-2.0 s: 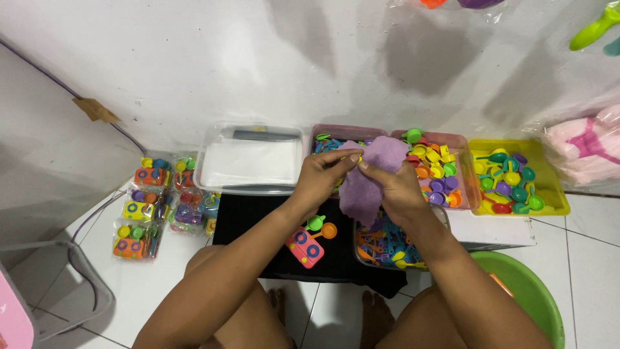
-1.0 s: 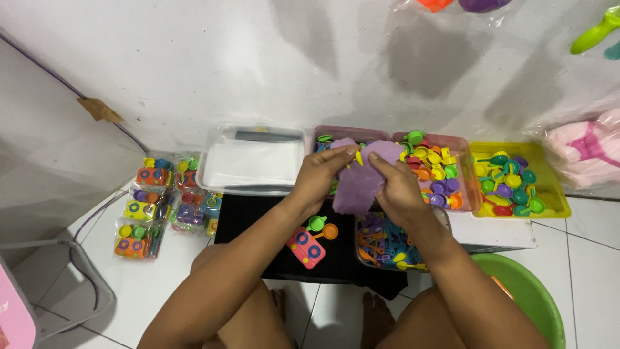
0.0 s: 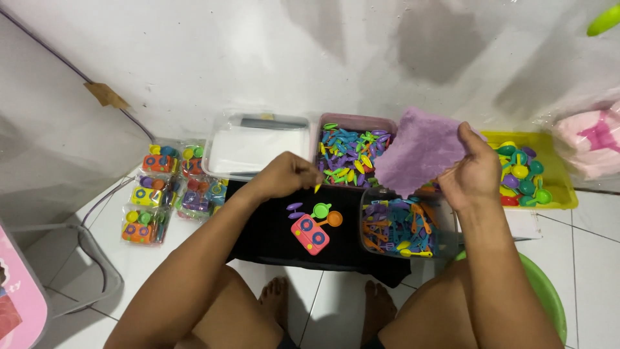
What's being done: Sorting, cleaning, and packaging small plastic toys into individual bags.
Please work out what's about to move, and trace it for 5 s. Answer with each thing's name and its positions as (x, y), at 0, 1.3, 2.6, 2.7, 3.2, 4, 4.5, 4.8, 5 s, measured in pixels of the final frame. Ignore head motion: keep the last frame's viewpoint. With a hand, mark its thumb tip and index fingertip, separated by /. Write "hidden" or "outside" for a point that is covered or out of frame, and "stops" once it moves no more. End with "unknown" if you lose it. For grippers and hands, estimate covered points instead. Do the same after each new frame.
purple cleaning cloth: (418, 150) (455, 140) (499, 135) (507, 134) (533, 136) (498, 134) (489, 132) (451, 131) (368, 144)
small yellow toy piece: (318, 187) (302, 209) (302, 205) (302, 205) (302, 205) (302, 205) (302, 205) hidden hidden
blue toy utensil set: hidden hidden hidden hidden hidden (415, 209) (403, 188) (383, 161) (378, 159)
left hand: (318, 180)/(320, 178) (306, 198)/(304, 196) (330, 163)/(334, 157) (332, 164)/(336, 157) (378, 197)/(380, 195) (395, 221)/(398, 221) (394, 187)/(390, 188) (377, 160)/(383, 148) (358, 151)/(371, 142)
right hand: (470, 128)/(454, 122) (516, 127)/(495, 119) (574, 139)/(547, 119) (582, 140)/(552, 117) (604, 142)/(574, 117) (571, 133)/(541, 122) (563, 130)/(532, 121) (452, 155)/(451, 138) (362, 174)/(366, 172)

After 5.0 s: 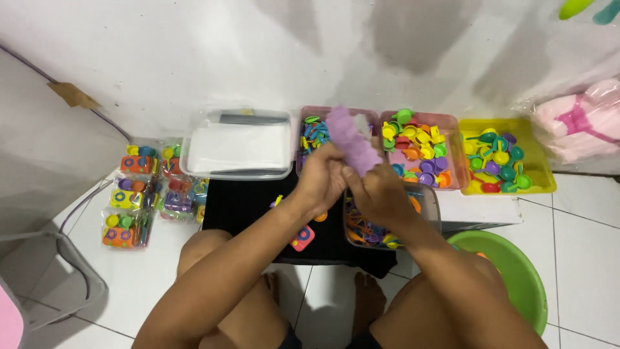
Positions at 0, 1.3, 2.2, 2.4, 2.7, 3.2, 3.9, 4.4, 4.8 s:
purple cleaning cloth: (353, 142) (355, 158) (353, 165) (354, 151) (354, 154) (354, 153) (345, 143) (361, 133) (326, 146)
blue toy utensil set: (364, 155) (335, 139) (335, 145) (334, 142) (334, 143) (330, 149) (343, 169) (343, 169) hidden
left hand: (343, 149)/(356, 139) (332, 135)/(329, 124) (331, 130)/(334, 124) (328, 129)/(330, 122) (334, 131)/(335, 125) (334, 126)/(337, 123) (344, 167)/(348, 151) (333, 128)/(353, 149) (309, 113)/(331, 126)
right hand: (348, 172)/(353, 169) (342, 147)/(349, 141) (355, 151)/(354, 143) (375, 130)/(367, 128) (358, 148)/(360, 131) (348, 146)/(355, 126) (352, 153)/(353, 132) (370, 138)/(368, 122) (327, 161)/(326, 148)

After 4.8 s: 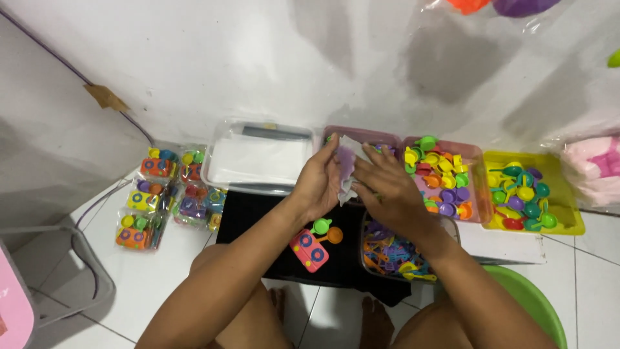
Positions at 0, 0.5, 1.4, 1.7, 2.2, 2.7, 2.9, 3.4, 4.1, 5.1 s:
purple cleaning cloth: (349, 167) (349, 162) (358, 189) (371, 183) (355, 188) (359, 195) (375, 179) (390, 200) (373, 198) (422, 183)
blue toy utensil set: hidden hidden (355, 157) (355, 159) (340, 154) (335, 159) (318, 157) (314, 238) stops
left hand: (333, 133)/(354, 146) (329, 131)/(355, 138) (357, 161)/(353, 137) (356, 166)/(355, 143) (335, 155)/(332, 132) (331, 164)/(326, 139) (311, 162)/(308, 139) (320, 232)/(326, 221) (370, 195)/(362, 197) (297, 177)/(303, 160)
right hand: (349, 181)/(348, 168) (349, 179)/(342, 176) (375, 166)/(383, 157) (373, 165)/(387, 158) (366, 166)/(369, 161) (363, 169)/(372, 164) (420, 148)/(411, 144) (432, 157)/(421, 150) (395, 164)/(393, 149) (448, 156)/(455, 154)

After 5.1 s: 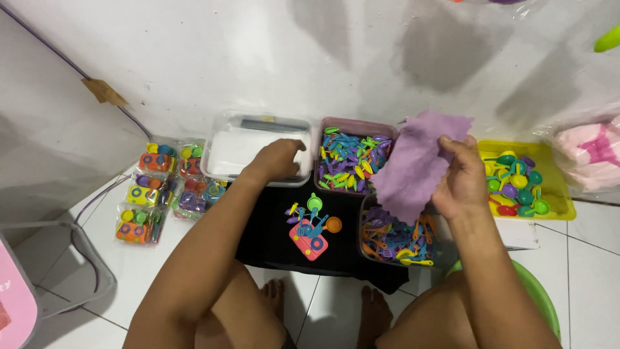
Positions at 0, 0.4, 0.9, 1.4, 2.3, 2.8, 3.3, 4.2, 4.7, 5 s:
purple cleaning cloth: (418, 165) (411, 167) (273, 193) (238, 198) (239, 200) (256, 220) stops
clear plastic bag: hidden hidden hidden hidden hidden hidden (307, 159) (323, 171) (315, 140) (317, 125)
left hand: (296, 166)/(302, 150) (297, 178)/(302, 155) (261, 135)/(260, 118) (425, 326)/(446, 320) (374, 274)/(393, 262) (300, 158)/(297, 141) (305, 166)/(310, 154) (324, 177)/(333, 149) (312, 131)/(312, 116) (306, 122)/(303, 107)
right hand: (446, 142)/(453, 140) (431, 146)/(444, 141) (294, 187)/(293, 173) (361, 103)/(362, 95) (264, 184)/(267, 183) (317, 195)/(318, 187) (379, 163)/(376, 158) (350, 174)/(351, 140) (374, 142)/(379, 133) (320, 229)/(304, 220)

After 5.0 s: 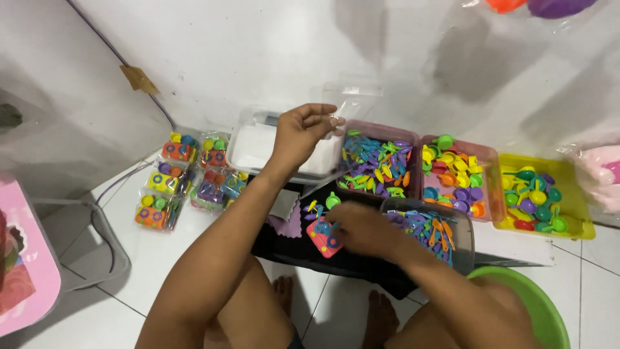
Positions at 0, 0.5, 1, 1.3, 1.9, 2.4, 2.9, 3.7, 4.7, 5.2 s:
clear plastic bag: (347, 126) (348, 128) (347, 126) (349, 126) (346, 120) (350, 125) (396, 154) (378, 174) (387, 172) (388, 173)
pink toy stove: (325, 238) (325, 239) (328, 231) (328, 225) (336, 205) (390, 174) (403, 166) (414, 187) (422, 163) (421, 166)
left hand: (336, 123)/(333, 108) (340, 126)/(336, 111) (339, 124)/(336, 109) (340, 121)/(336, 108) (335, 120)/(331, 106) (338, 123)/(336, 108) (388, 176)/(401, 148) (380, 159)/(382, 153) (379, 167)/(379, 159) (382, 170)/(381, 162)
right hand: (338, 230)/(324, 220) (342, 242)/(314, 227) (333, 234)/(326, 222) (330, 230)/(332, 223) (339, 199)/(337, 191) (392, 168)/(401, 140) (384, 165)/(390, 157) (411, 180)/(408, 177) (426, 157)/(435, 136) (428, 153)/(429, 138)

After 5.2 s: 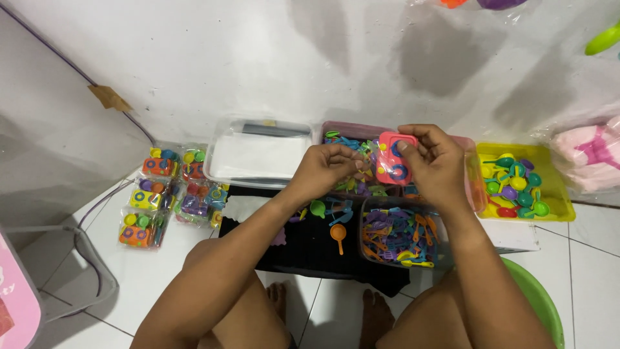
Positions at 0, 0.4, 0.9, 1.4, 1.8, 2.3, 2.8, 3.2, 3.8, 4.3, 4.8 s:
pink toy stove: (396, 159) (392, 158) (397, 160) (390, 165) (389, 172) (388, 173) (381, 150) (376, 158) (372, 158) (380, 155) (376, 161)
left hand: (359, 166)/(358, 159) (360, 165)/(363, 158) (359, 161)/(365, 153) (357, 163)/(361, 157) (362, 167)/(363, 159) (362, 167)/(363, 159) (353, 148)/(355, 142) (353, 147)/(355, 143) (354, 146)/(356, 138) (368, 181)/(367, 155) (368, 173)/(366, 154)
right hand: (402, 146)/(401, 131) (403, 144)/(405, 129) (404, 145)/(405, 131) (392, 153)/(392, 134) (389, 160)/(380, 146) (380, 169)/(376, 143) (382, 162)/(394, 134) (386, 152)/(387, 146) (385, 154)/(392, 133) (394, 148)/(398, 143) (384, 156)/(390, 147)

